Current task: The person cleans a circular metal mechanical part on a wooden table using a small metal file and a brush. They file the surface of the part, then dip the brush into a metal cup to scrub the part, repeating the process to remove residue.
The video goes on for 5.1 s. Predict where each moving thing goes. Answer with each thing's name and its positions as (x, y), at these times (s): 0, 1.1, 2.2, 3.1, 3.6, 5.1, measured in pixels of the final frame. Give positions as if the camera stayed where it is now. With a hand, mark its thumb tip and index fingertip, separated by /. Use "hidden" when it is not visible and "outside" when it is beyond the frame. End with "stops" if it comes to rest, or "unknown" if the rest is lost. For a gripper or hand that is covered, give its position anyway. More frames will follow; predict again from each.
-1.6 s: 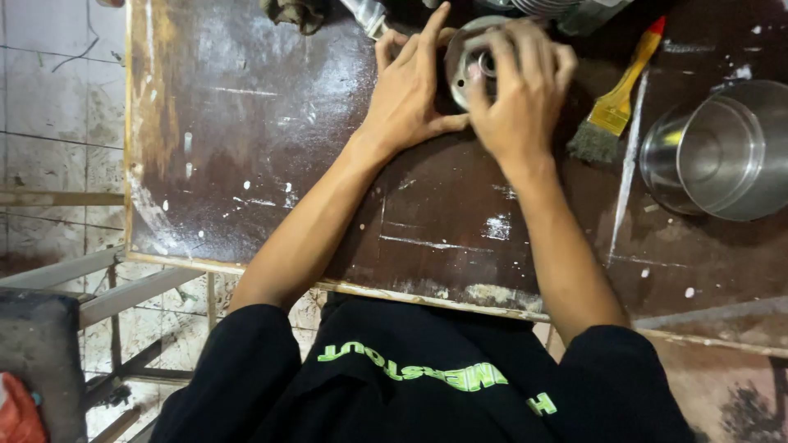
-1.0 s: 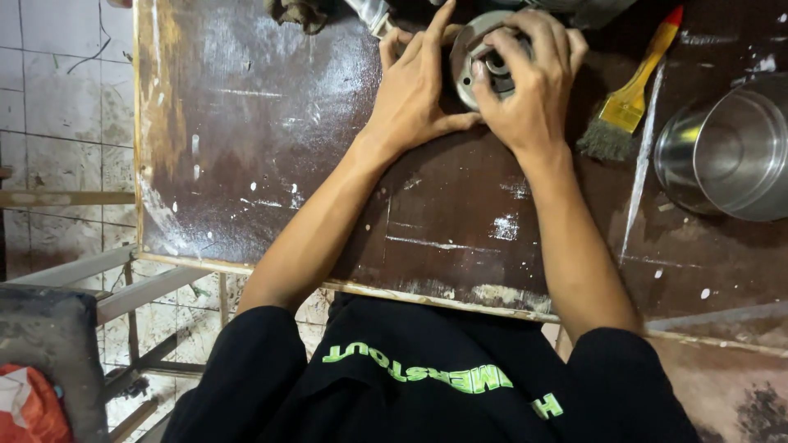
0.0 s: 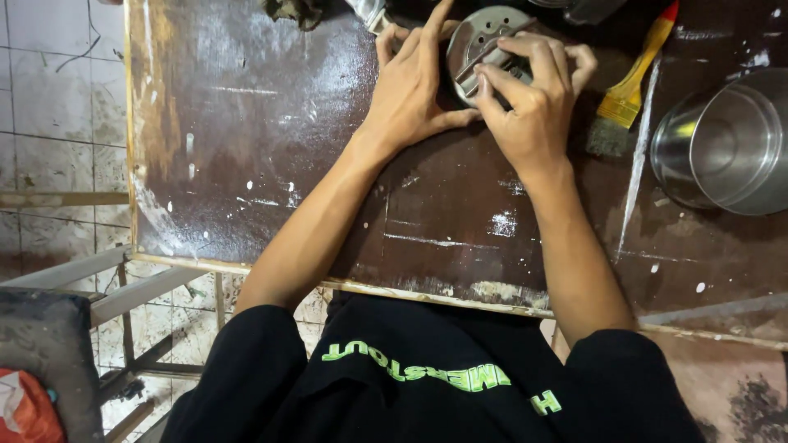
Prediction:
folded piece of sandpaper: (490, 62) (488, 53) (490, 44) (488, 45) (479, 38) (483, 39)
right hand: (486, 83)/(485, 73) (472, 67)/(481, 63) (483, 63)/(511, 20) (482, 55)/(512, 30) (477, 50)/(498, 30) (480, 51)/(502, 20)

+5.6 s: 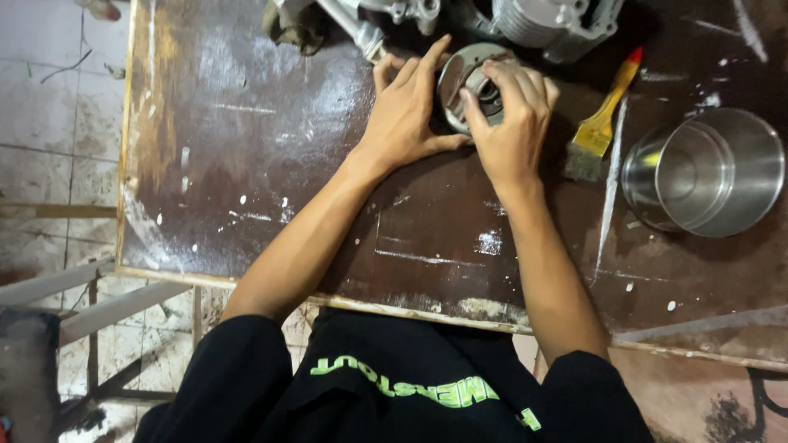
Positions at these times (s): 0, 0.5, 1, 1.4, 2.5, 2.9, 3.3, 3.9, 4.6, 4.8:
right hand: (466, 92)/(485, 71) (466, 83)/(485, 67) (463, 87)/(487, 70) (462, 82)/(482, 64) (466, 99)/(481, 83) (461, 92)/(492, 65) (462, 78)/(492, 61) (461, 82)/(492, 40) (462, 92)/(482, 69) (460, 75)/(484, 63)

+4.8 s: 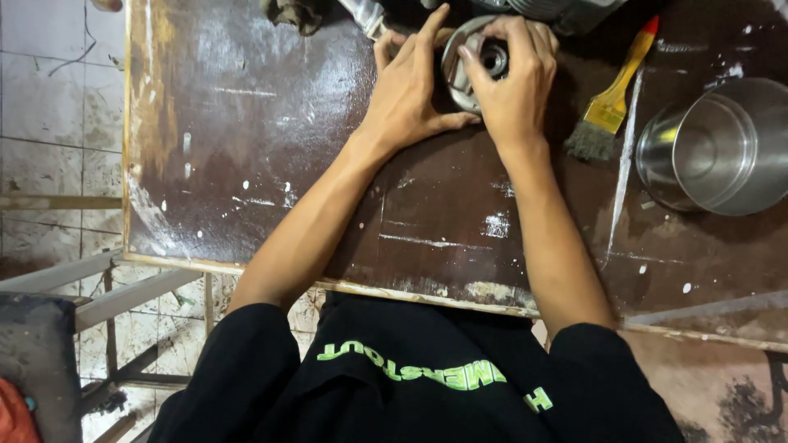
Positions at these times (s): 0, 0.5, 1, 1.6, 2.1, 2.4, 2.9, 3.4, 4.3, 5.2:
folded piece of sandpaper: (469, 52) (480, 51) (469, 54) (476, 46) (478, 49) (476, 51) (480, 53) (474, 45) (479, 53) (478, 69)
left hand: (472, 125)/(438, 8) (470, 127)/(440, 2) (471, 124)/(440, 9) (474, 123)/(443, 11) (466, 120)/(442, 11) (473, 123)/(445, 13) (474, 125)/(445, 15) (469, 124)/(446, 18) (474, 124)/(445, 17) (460, 123)/(454, 26)
right hand: (465, 50)/(491, 36) (474, 64)/(510, 29) (466, 56)/(491, 34) (473, 51)/(495, 32) (468, 66)/(494, 36) (472, 71)/(496, 41) (473, 75)/(499, 41) (472, 63)/(490, 37) (484, 59)/(488, 42) (458, 113)/(478, 67)

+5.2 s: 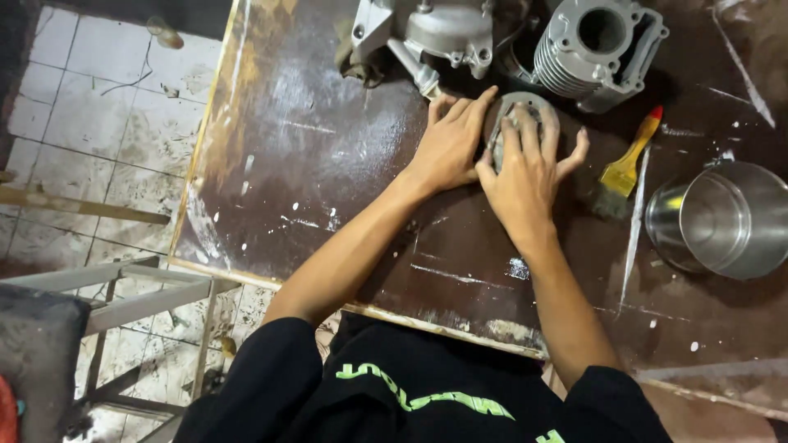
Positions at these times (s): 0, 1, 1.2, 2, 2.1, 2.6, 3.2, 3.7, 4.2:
folded piece of sandpaper: (507, 121) (544, 115) (544, 125) (532, 130) (529, 133) (499, 130) (500, 117) (504, 136) (500, 137)
left hand: (486, 165)/(488, 87) (499, 171)/(485, 82) (497, 168)/(484, 79) (498, 166)/(480, 82) (496, 170)/(480, 83) (493, 170)/(480, 85) (491, 155)/(478, 78) stops
right hand: (488, 155)/(507, 120) (519, 138)/(546, 99) (503, 157)/(538, 117) (508, 166)/(532, 123) (515, 175)/(529, 127) (505, 164)/(494, 124) (496, 155)/(497, 106) (495, 160)/(503, 130) (488, 162)/(495, 127)

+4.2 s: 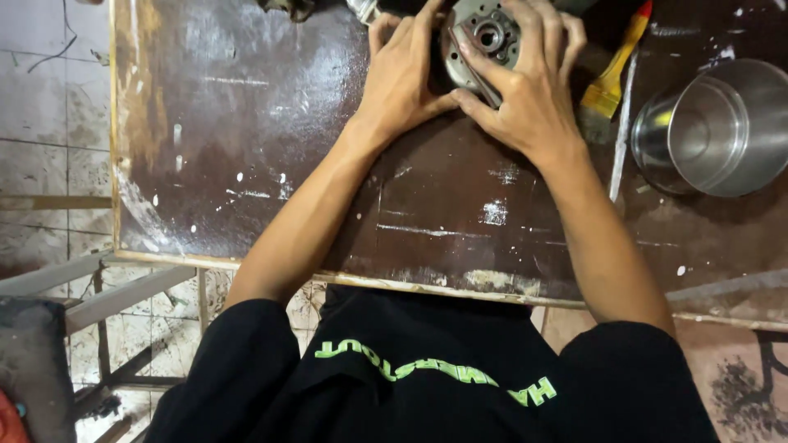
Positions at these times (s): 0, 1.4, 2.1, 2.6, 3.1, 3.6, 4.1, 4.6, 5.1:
folded piece of sandpaper: (474, 66) (502, 59) (516, 21) (508, 14) (461, 36) (469, 16) (465, 15) (474, 10) (486, 26)
right hand: (462, 101)/(466, 54) (480, 108)/(500, 65) (456, 109)/(503, 51) (457, 102)/(508, 8) (461, 76)/(470, 24) (484, 42)/(480, 19) (464, 50)/(473, 27) (479, 49)/(478, 34) (492, 29)/(497, 21)

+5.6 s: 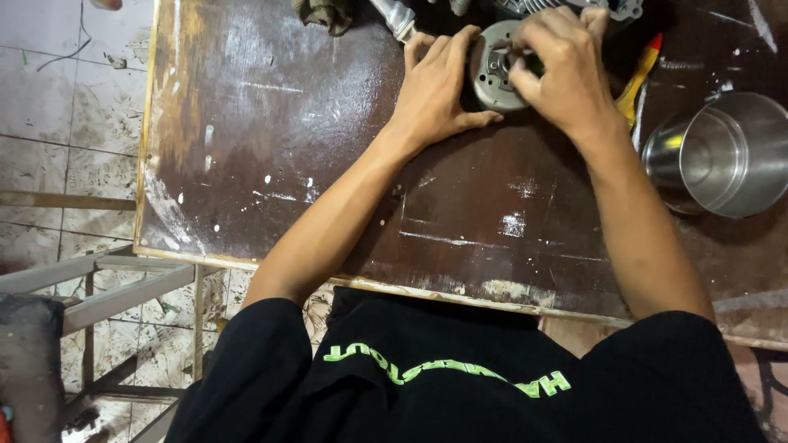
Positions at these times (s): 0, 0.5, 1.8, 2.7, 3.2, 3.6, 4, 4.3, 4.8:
folded piece of sandpaper: (517, 57) (505, 57) (509, 58) (494, 70) (509, 63) (512, 65) (510, 62) (500, 50) (507, 49)
left hand: (498, 120)/(472, 24) (496, 119)/(470, 25) (500, 121)/(472, 23) (483, 121)/(470, 24) (495, 118)/(500, 39) (500, 121)/(492, 47) (502, 121)/(475, 34) (498, 123)/(473, 31) (499, 122)/(474, 26)
right hand: (530, 65)/(525, 53) (527, 62)/(520, 55) (521, 67)/(519, 56) (486, 110)/(499, 77) (501, 104)/(518, 76) (518, 97)/(526, 72) (521, 85)/(512, 60) (523, 74)/(512, 58) (525, 71)/(508, 64)

